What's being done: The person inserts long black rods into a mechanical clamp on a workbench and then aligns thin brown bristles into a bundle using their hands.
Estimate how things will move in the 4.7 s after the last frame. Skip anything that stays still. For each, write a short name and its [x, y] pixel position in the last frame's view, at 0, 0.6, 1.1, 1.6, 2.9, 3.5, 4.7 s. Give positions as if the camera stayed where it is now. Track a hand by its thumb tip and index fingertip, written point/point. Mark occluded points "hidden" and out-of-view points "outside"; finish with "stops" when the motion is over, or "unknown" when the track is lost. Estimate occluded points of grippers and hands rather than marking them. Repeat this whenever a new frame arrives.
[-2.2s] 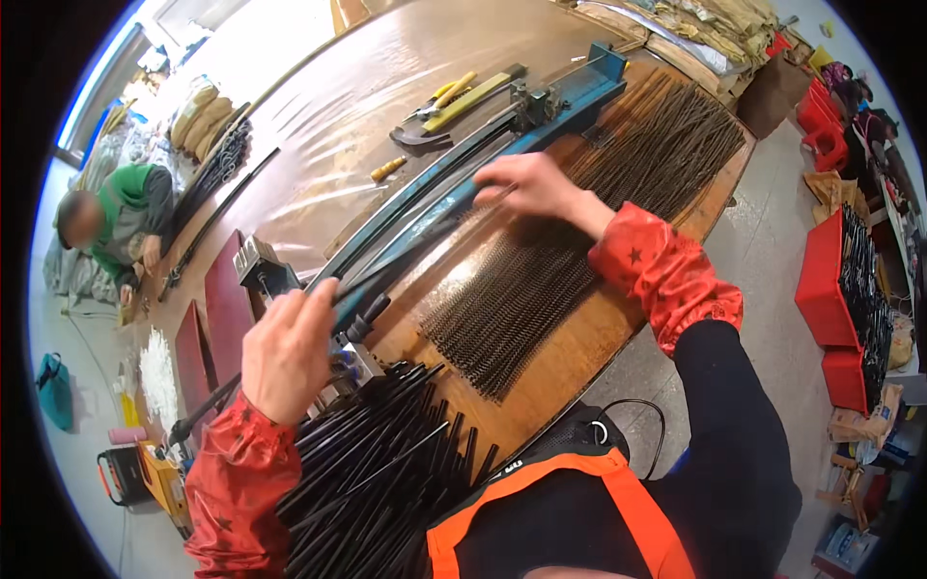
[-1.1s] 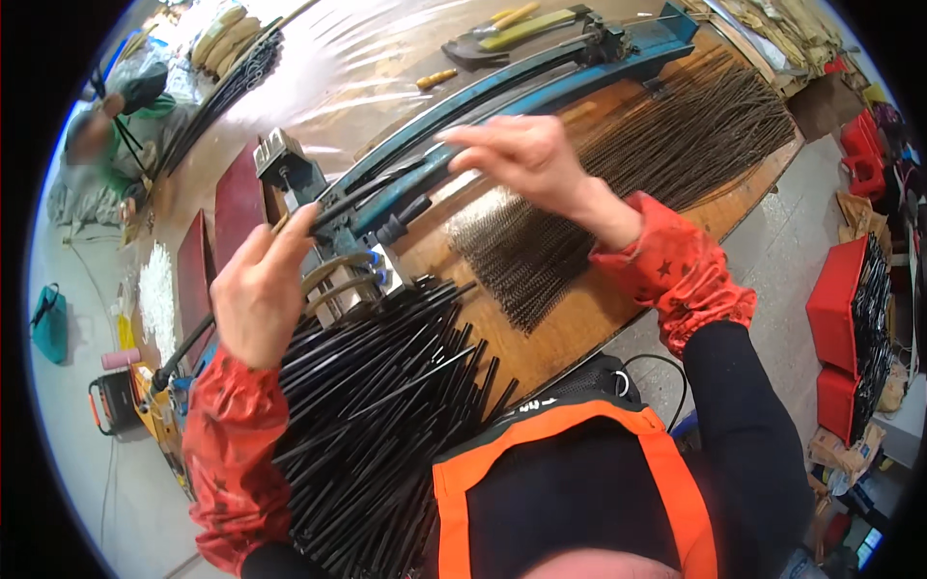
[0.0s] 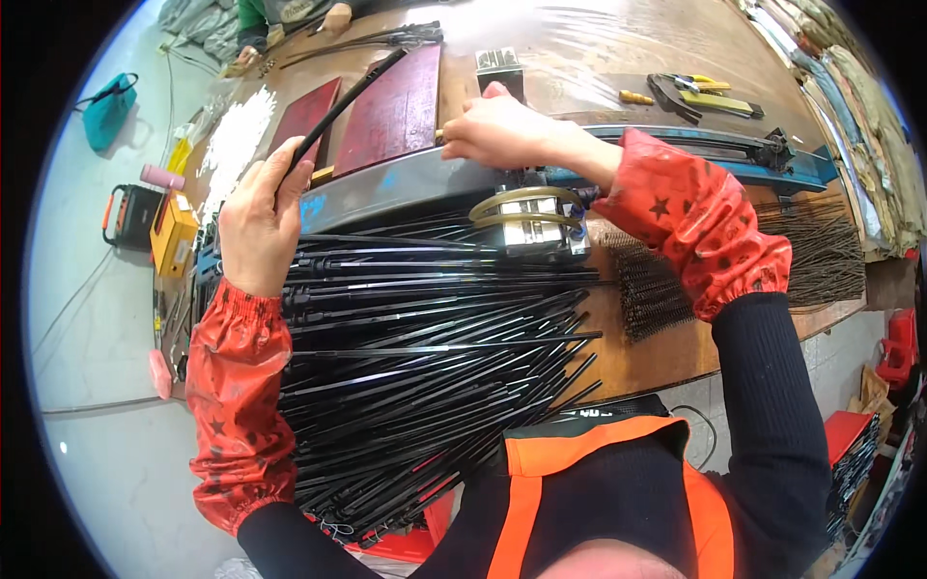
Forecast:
long black rod: [275, 181] [406, 150] [390, 162] [387, 166] hidden hidden [400, 28]
long black rod: hidden hidden hidden hidden [419, 247] [433, 257] [610, 161]
left hand: [302, 165]/[299, 135] [472, 143]/[467, 130] [467, 145]/[460, 137] [458, 146]/[449, 143] [471, 256]/[467, 242] [469, 274]/[475, 259] [634, 182]/[654, 170]
right hand: [447, 152]/[459, 145] [728, 135]/[729, 133] [718, 132]/[721, 130] [659, 182]/[655, 158] [620, 228]/[632, 223] [630, 258]/[632, 253] [726, 195]/[737, 166]

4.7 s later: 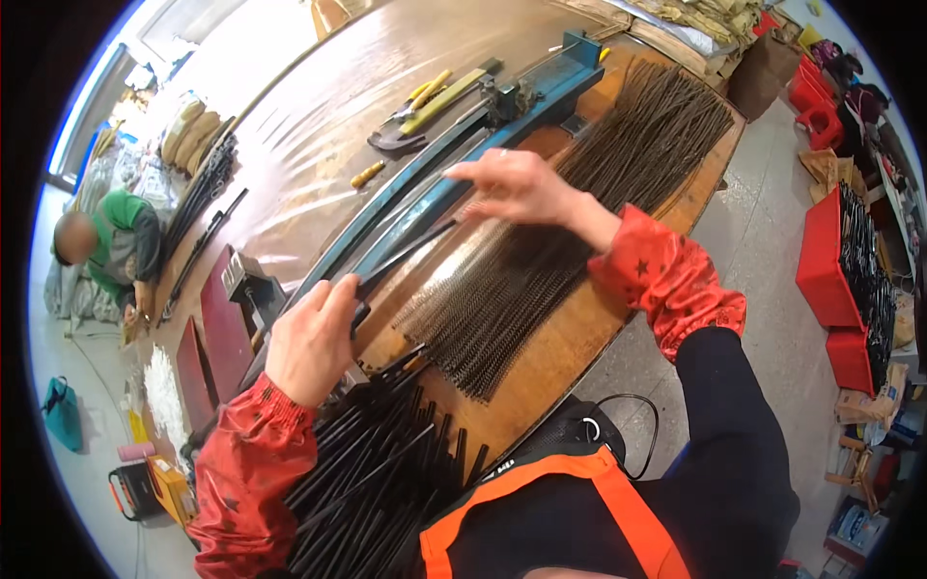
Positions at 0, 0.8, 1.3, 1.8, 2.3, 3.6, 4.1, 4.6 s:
long black rod: [311, 318] [283, 310] [265, 339] [172, 329] [193, 417] [270, 346] [271, 355] [266, 352]
thin brown coil spring: [500, 203] [488, 192] [423, 227] [370, 176] [237, 251] hidden hidden hidden
left hand: [347, 309]/[354, 283] [328, 291]/[339, 261] [291, 335]/[296, 302] [167, 343]/[154, 321] [182, 440]/[168, 425] [271, 344]/[263, 348] [275, 339]/[269, 342] [272, 342]/[266, 337]
right hand: [470, 204]/[458, 168] [472, 213]/[458, 165] [436, 228]/[422, 211] [389, 225]/[388, 220] [253, 339]/[256, 330] [438, 141]/[442, 135] [408, 277]/[384, 256] [380, 305]/[371, 294]

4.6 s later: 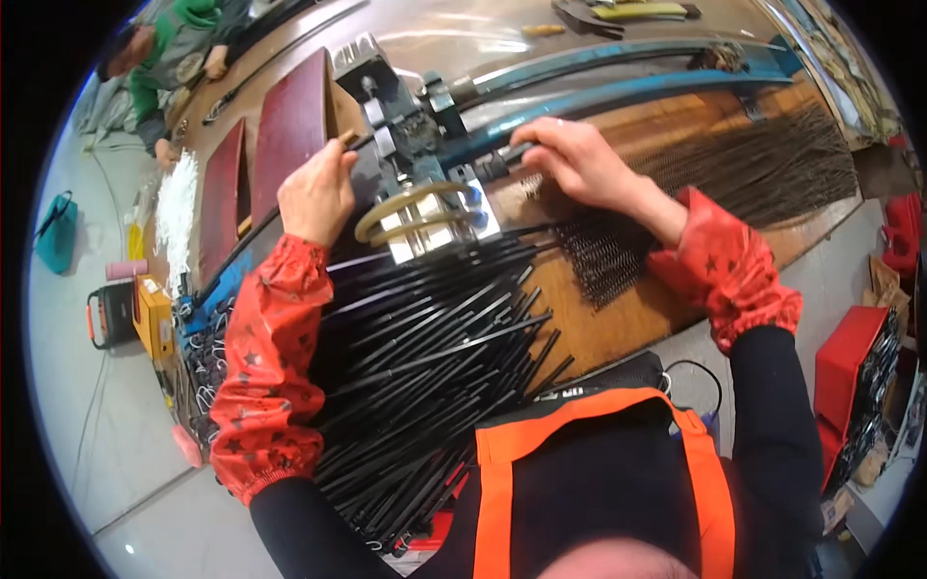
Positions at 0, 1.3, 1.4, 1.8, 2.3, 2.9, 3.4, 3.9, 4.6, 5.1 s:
long black rod: [311, 181] [271, 66] [271, 66] [271, 66] [271, 66] [271, 66] [271, 66] hidden hidden hidden
long black rod: hidden [352, 302] [356, 302] [389, 294] [440, 244] [529, 96] [501, 113] [409, 123] [336, 164] [158, 218]
thin brown coil spring: hidden hidden hidden hidden [681, 170] [734, 128] [702, 127] [654, 120] [584, 74] [476, 16]
left hand: [354, 155]/[347, 149] [388, 314]/[415, 267] [393, 313]/[419, 261] [438, 296]/[438, 264] [464, 237]/[489, 201] [582, 113]/[608, 90] [556, 122]/[570, 103] [446, 123]/[472, 96] [368, 143]/[393, 106] [177, 184]/[169, 152]
right hand: [529, 158]/[522, 142] [560, 218]/[550, 210] [569, 215]/[559, 207] [568, 205]/[559, 190] [615, 178]/[631, 122] [739, 108]/[747, 99] [696, 110]/[706, 81] [660, 144]/[647, 117] [612, 100]/[598, 74] [364, 107]/[359, 100]

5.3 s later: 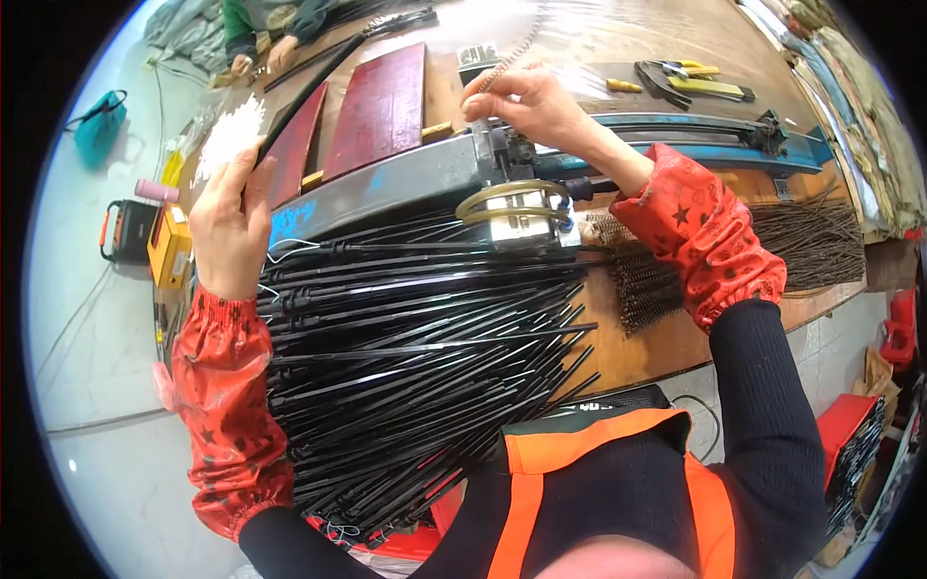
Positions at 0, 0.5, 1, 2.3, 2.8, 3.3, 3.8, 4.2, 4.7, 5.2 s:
long black rod: [246, 174] [261, 188] [243, 199] [391, 157] [385, 165] [378, 168] [382, 159] [328, 143] [360, 85] [398, 30]
long black rod: hidden hidden hidden hidden hidden hidden hidden hidden [426, 257] [448, 274]
thin brown coil spring: [521, 48] [504, 68] [536, 79] hidden hidden hidden hidden hidden hidden hidden
left hand: [263, 164]/[264, 135] [282, 170]/[276, 148] [264, 186]/[261, 162] [457, 134]/[447, 136] [455, 142]/[446, 139] [446, 145]/[438, 141] [451, 141]/[443, 138] [385, 133]/[389, 127] [467, 255]/[469, 241] [470, 287]/[495, 258]
right hand: [466, 108]/[462, 100] [470, 105]/[468, 101] [511, 106]/[512, 104] [703, 116]/[704, 115] [644, 187]/[641, 164] [594, 198]/[589, 176] [595, 193]/[588, 177] [612, 246]/[623, 223] [617, 229]/[616, 215] [621, 269]/[612, 249]

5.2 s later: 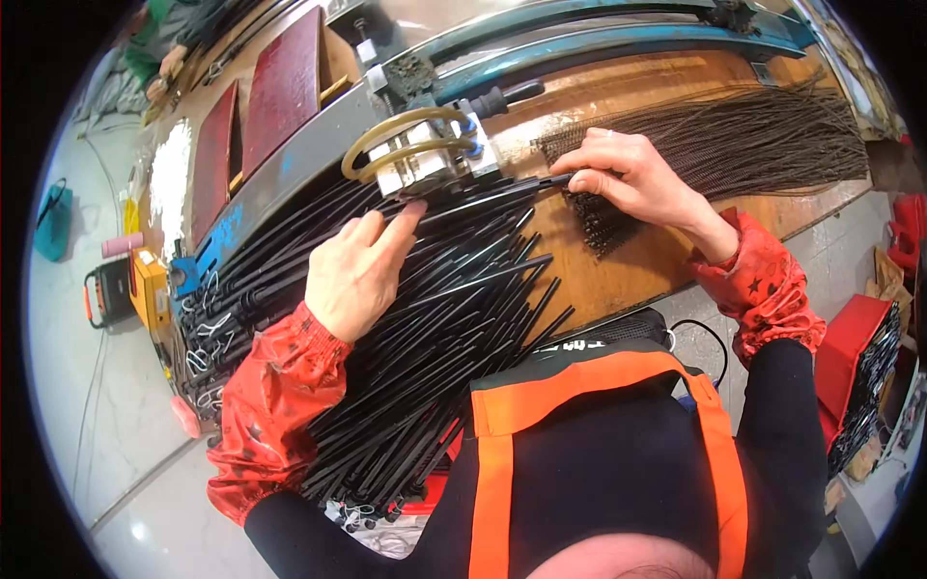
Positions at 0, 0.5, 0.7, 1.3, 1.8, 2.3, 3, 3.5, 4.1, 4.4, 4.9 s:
long black rod: [369, 239] [539, 181] [584, 25] [640, 34] [564, 19] [450, 59] [168, 82] [134, 237] [186, 222] [256, 150] [269, 158]
thin brown coil spring: hidden [655, 168] [697, 101] [744, 137] [697, 80] [646, 87] outside outside hidden hidden hidden
left hand: [401, 244]/[418, 206] [456, 224]/[467, 191] [455, 105]/[481, 73] [588, 78]/[610, 56] [486, 67]/[521, 33] [444, 101]/[476, 63] [215, 36]/[211, 24] [176, 196]/[164, 182] [252, 171]/[248, 156] [340, 95]/[328, 97] [364, 91]/[354, 93]
right hand: [572, 185]/[558, 164] [587, 176]/[564, 116] [684, 98]/[691, 54] [721, 88]/[729, 56] [664, 91]/[668, 18] [610, 89]/[613, 69] [568, 31]/[561, 28] [345, 72]/[343, 61] outside outside outside

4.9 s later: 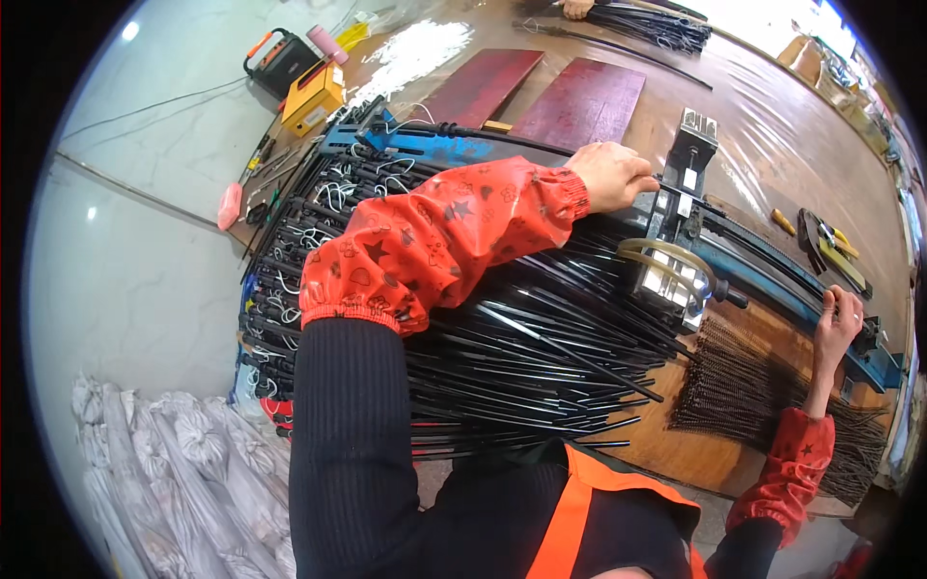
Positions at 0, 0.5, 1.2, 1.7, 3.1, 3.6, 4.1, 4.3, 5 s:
long black rod: [565, 152] [614, 165] [599, 141] [737, 112] [737, 112] [737, 112] hidden hidden hidden
long black rod: hidden hidden hidden [536, 328] [629, 324] [762, 279] [782, 291] [772, 287] [713, 210]
thin brown coil spring: hidden hidden hidden hidden [735, 400] [818, 392] [845, 410] [834, 397] [802, 344]
left hand: [651, 186]/[639, 176] [640, 177]/[631, 172] [623, 146]/[624, 140] [574, 367]/[572, 355] [657, 350]/[656, 344] [770, 313]/[785, 313] [784, 327]/[799, 326] [776, 318]/[789, 316] [727, 241]/[745, 238]
right hand: [831, 290]/[835, 288] [761, 323]/[772, 301] [730, 324]/[745, 316] [732, 328]/[733, 312] [708, 386]/[731, 337] [815, 361]/[841, 339] [845, 392]/[859, 389] [840, 373]/[859, 364] [810, 370]/[807, 353]

